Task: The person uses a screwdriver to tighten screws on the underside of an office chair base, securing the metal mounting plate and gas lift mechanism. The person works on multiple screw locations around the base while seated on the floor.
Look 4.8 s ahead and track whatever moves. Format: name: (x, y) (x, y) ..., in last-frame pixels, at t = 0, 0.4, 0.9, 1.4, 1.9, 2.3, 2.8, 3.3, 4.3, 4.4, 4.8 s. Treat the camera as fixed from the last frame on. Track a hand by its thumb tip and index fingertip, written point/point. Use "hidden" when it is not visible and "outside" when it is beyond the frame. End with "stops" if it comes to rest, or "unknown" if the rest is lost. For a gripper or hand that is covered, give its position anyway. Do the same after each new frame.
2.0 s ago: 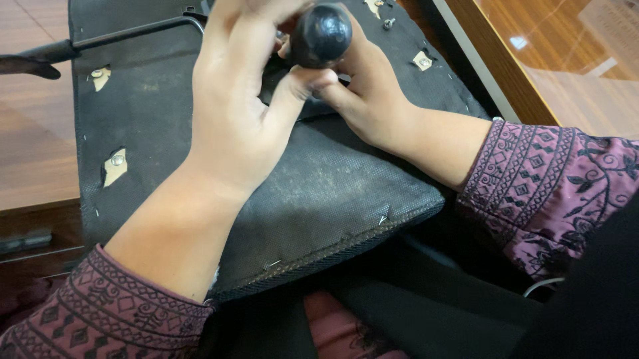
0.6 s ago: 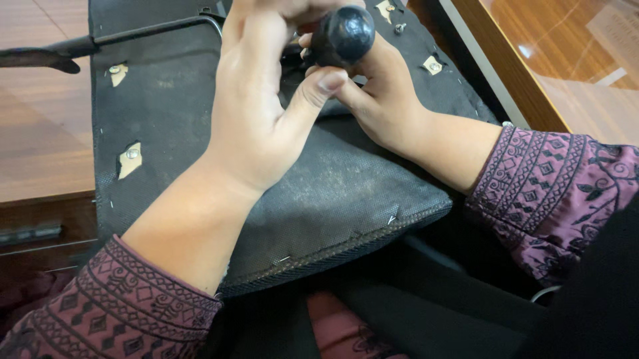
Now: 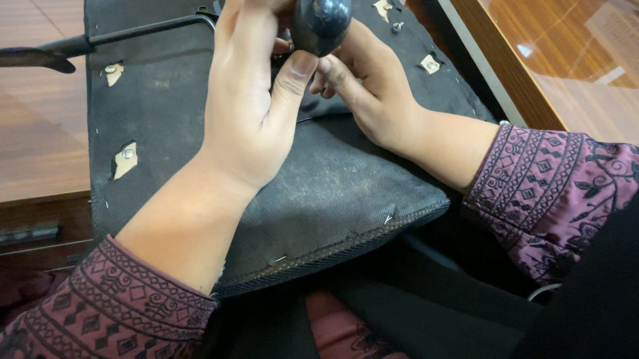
black-handled screwdriver: (318, 32) (325, 39) (329, 37) (333, 43) (329, 47) (330, 43) (341, 43) (335, 59) (322, 60) (318, 46) (327, 45)
left hand: (310, 67)/(302, 12) (334, 74)/(301, 23) (329, 72)/(296, 10) (346, 84)/(312, 31) (354, 89)/(318, 30) (347, 79)/(311, 26) (338, 84)/(318, 28) (333, 86)/(323, 39) (326, 80)/(297, 35) (322, 72)/(292, 25) (325, 75)/(297, 36)
right hand: (321, 68)/(312, 40) (320, 75)/(315, 39) (319, 74)/(307, 47) (319, 82)/(305, 47) (320, 85)/(311, 53) (316, 83)/(309, 62) (320, 84)/(311, 69) (313, 86)/(305, 57) (319, 81)/(312, 67) (319, 77)/(312, 56) (319, 79)/(314, 60)

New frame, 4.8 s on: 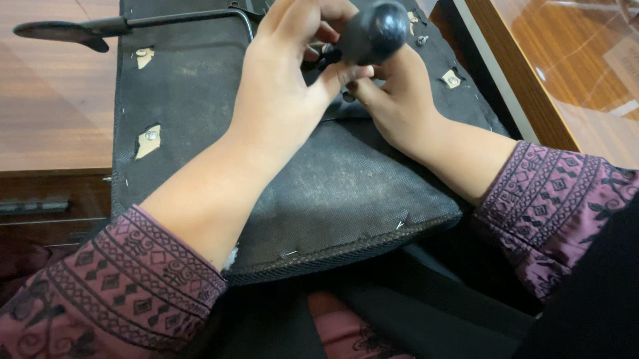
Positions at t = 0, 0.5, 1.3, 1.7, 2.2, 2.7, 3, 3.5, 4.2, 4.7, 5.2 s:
black-handled screwdriver: (363, 42) (307, 15) (297, 24) (302, 26) (311, 14) (317, 8) (321, 26) (320, 24) stops
left hand: (361, 69)/(342, 28) (331, 32)/outside outside (285, 4)/(273, 5) outside outside outside outside/(297, 8) outside outside outside
right hand: (349, 76)/(347, 56) (322, 48)/(324, 20) (314, 63)/(320, 50) (313, 61)/(319, 48) (315, 58)/(322, 45) (319, 55)/(319, 39) (320, 51)/(322, 37) (320, 47)/(323, 35) stops

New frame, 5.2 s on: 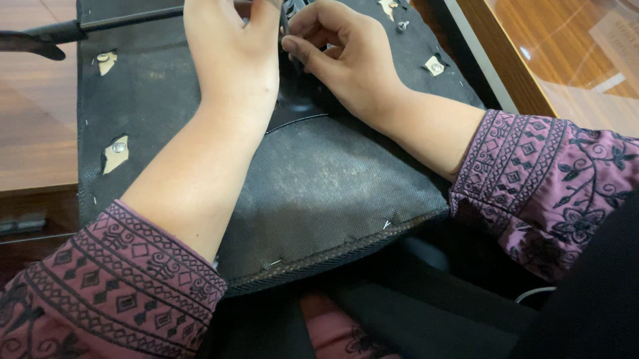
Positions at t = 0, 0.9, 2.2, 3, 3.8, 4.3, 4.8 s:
black-handled screwdriver: (284, 20) (292, 33) (289, 19) (292, 50) (295, 50) (293, 16) (292, 16)
left hand: outside outside/(268, 9) outside outside/(276, 8) outside/(264, 3) outside outside

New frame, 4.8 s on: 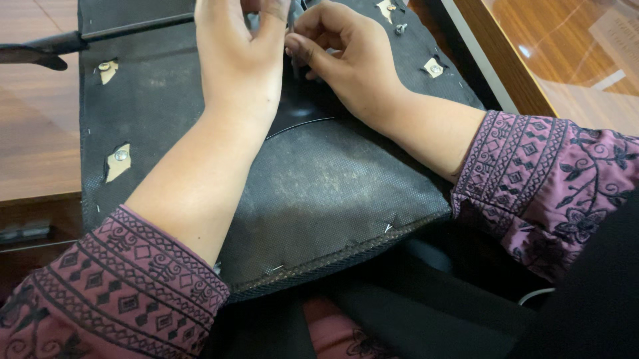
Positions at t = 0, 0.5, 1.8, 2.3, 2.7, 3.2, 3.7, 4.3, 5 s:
black-handled screwdriver: (291, 24) (287, 21) (279, 15) (316, 17) (337, 31) (352, 59) (348, 60) (319, 98) (318, 108)
left hand: outside/(261, 2) (312, 5)/(270, 12) outside/(282, 2) (326, 29)/outside (331, 55)/(325, 10) (317, 83)/(301, 39) (291, 82)/(271, 48) (279, 82)/(282, 61) (289, 78)/(287, 60)
right hand: (290, 43)/(294, 37) (298, 46)/(296, 38) (292, 56)/(296, 46) (292, 57)/(291, 35) (299, 59)/(295, 36) (293, 44)/(288, 46) (280, 59)/(291, 53) (278, 95)/(293, 84) (274, 101)/(291, 89)

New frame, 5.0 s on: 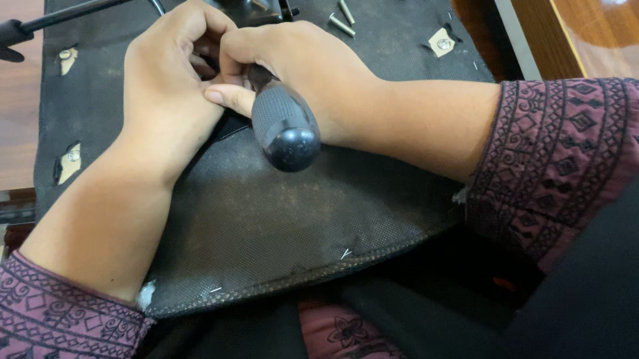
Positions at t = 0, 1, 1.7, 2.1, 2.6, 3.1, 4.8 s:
black-handled screwdriver: (275, 105) (329, 38) (345, 55) (369, 40) hidden hidden (268, 113)
left hand: (241, 65)/(231, 42) (124, 91)/(83, 66) (89, 95)/(97, 112) (66, 103)/(85, 111) (45, 139)/(75, 135) (70, 161)/(61, 149) unknown
right hand: (211, 102)/(239, 81) (253, 37)/(255, 51) (265, 42)/(270, 53) (274, 38)/(279, 53) (268, 54)/(288, 67) (264, 62)/(292, 78) (230, 92)/(211, 35)

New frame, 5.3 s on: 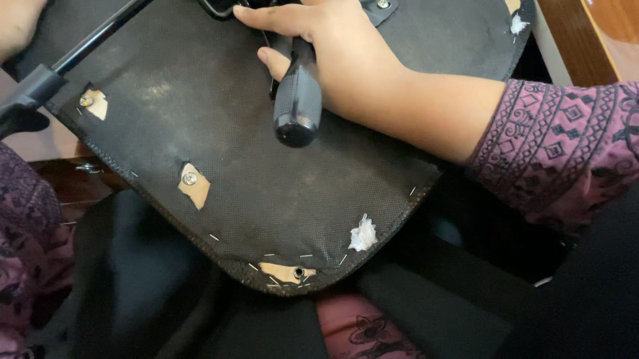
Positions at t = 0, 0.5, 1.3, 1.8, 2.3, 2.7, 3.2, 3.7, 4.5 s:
black-handled screwdriver: (301, 72) (317, 65) (376, 24) (378, 17) outside outside outside (323, 45) (325, 38)
black office chair seat with metal plate and lever: (290, 34) (304, 28) outside outside (265, 2) (263, 5) outside (271, 3) outside
right hand: (264, 61)/(249, 17) (279, 58)/(267, 35) (302, 43)/(286, 26) (289, 50)/(280, 14) (301, 14)/outside (314, 5)/(343, 9) (307, 0)/outside (306, 13)/outside (308, 7)/outside

